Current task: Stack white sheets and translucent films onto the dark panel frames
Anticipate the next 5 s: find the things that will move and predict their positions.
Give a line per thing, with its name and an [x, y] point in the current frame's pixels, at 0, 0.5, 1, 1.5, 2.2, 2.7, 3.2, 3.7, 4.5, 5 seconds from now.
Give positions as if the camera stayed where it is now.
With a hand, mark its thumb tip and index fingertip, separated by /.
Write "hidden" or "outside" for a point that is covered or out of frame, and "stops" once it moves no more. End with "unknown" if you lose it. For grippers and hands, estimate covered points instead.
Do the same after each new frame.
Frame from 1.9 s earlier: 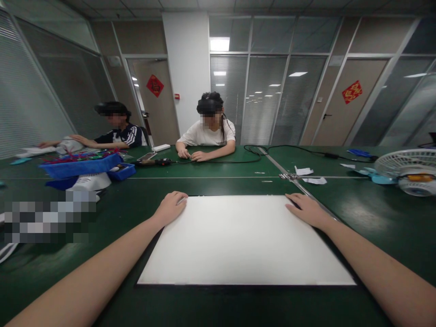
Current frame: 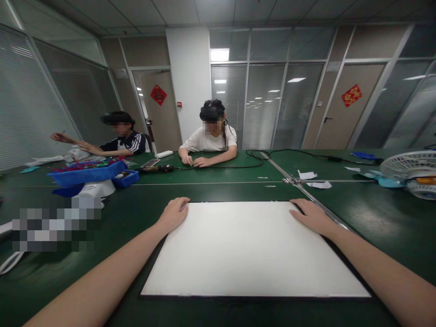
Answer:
left hand: [187, 206]/[189, 201] [188, 207]/[190, 204] [187, 206]/[190, 203] [188, 206]/[190, 205] [188, 207]/[190, 204] [188, 207]/[190, 203] [187, 208]/[190, 204] [188, 207]/[191, 204] [189, 209]/[184, 203] [183, 229]/[178, 217]

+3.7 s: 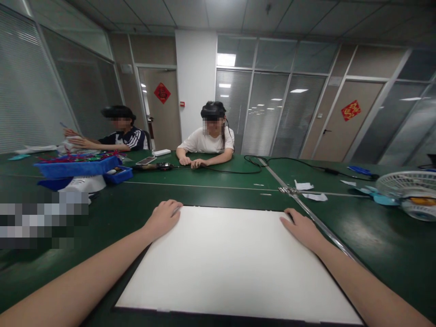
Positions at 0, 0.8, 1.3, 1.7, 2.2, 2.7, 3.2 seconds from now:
left hand: [179, 212]/[183, 208] [180, 214]/[176, 207] [172, 236]/[168, 222] [172, 235]/[169, 222] [171, 235]/[168, 222] [171, 228]/[164, 213] [174, 230]/[170, 222]

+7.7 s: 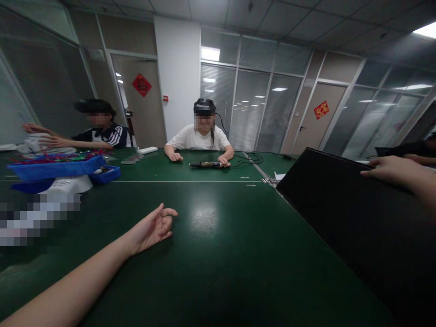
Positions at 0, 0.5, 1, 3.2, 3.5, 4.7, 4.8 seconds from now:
dark glossy panel frame: [364, 218] [364, 221] hidden hidden [365, 220] [237, 226] [237, 226]
left hand: [167, 207]/[176, 214] [166, 207]/[176, 214] [168, 208]/[176, 214] [168, 208]/[176, 216] [171, 210]/[177, 216] [175, 221]/[179, 215] [175, 222]/[178, 218]

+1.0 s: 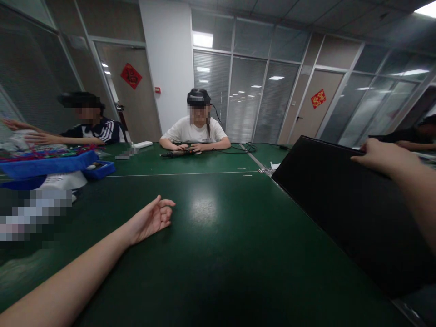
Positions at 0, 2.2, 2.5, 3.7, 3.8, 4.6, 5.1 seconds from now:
dark glossy panel frame: hidden hidden [356, 202] [234, 214] [234, 213] [227, 220] [225, 222]
left hand: [165, 199]/[173, 204] [165, 199]/[173, 207] [168, 201]/[175, 206] [173, 211]/[177, 206] [173, 212]/[176, 209] [167, 211]/[169, 207] [164, 213]/[170, 205]

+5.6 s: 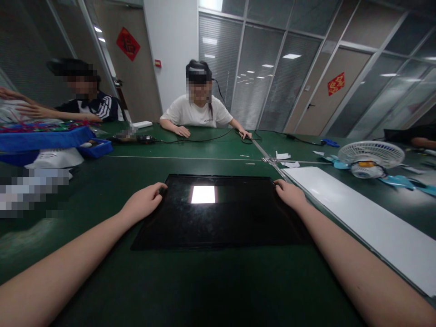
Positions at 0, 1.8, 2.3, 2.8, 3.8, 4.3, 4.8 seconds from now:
right hand: [277, 186]/[275, 184] [276, 186]/[273, 185] [277, 186]/[274, 184] [277, 186]/[274, 184] [278, 188]/[274, 184] [278, 188]/[276, 187] [300, 184]/[297, 182]

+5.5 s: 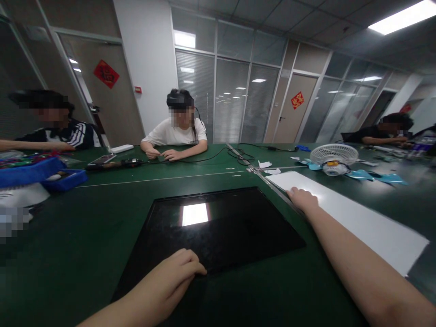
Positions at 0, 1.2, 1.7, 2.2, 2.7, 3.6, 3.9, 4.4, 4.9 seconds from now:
glossy white sheet: [344, 213] [345, 211] [306, 195] [299, 193] [273, 190] [218, 213] [227, 213] [219, 215] [216, 217]
left hand: [191, 274]/[208, 280] [192, 279]/[208, 279] [191, 280]/[207, 279] [191, 279]/[208, 280] [188, 281]/[205, 280] [187, 279]/[204, 269] [189, 276]/[202, 256] [190, 265]/[190, 255] [189, 270]/[197, 251]
right hand: [288, 191]/[293, 194] [290, 191]/[292, 189] [276, 196]/[271, 191] [273, 196]/[267, 191] [260, 200]/[253, 193] [224, 243]/[211, 230] [224, 245]/[212, 238] [225, 247]/[212, 240] [222, 256]/[207, 248]

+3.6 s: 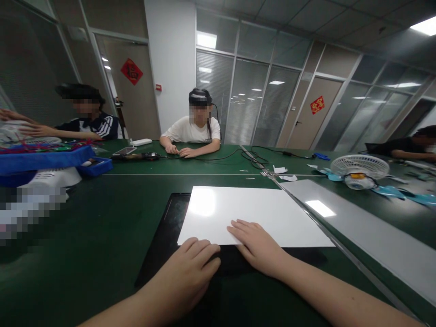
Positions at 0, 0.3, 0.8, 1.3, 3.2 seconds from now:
glossy white sheet: [247, 215] [250, 217] [238, 218] [235, 219] [237, 198]
left hand: [205, 275]/[221, 268] [207, 272]/[218, 255] [208, 262]/[206, 252] [207, 266]/[214, 249] [214, 273]/[230, 264]
right hand: [239, 245]/[227, 230] [241, 248]/[228, 238] [241, 250]/[228, 240] [239, 258]/[225, 247] [297, 201]/[292, 197]

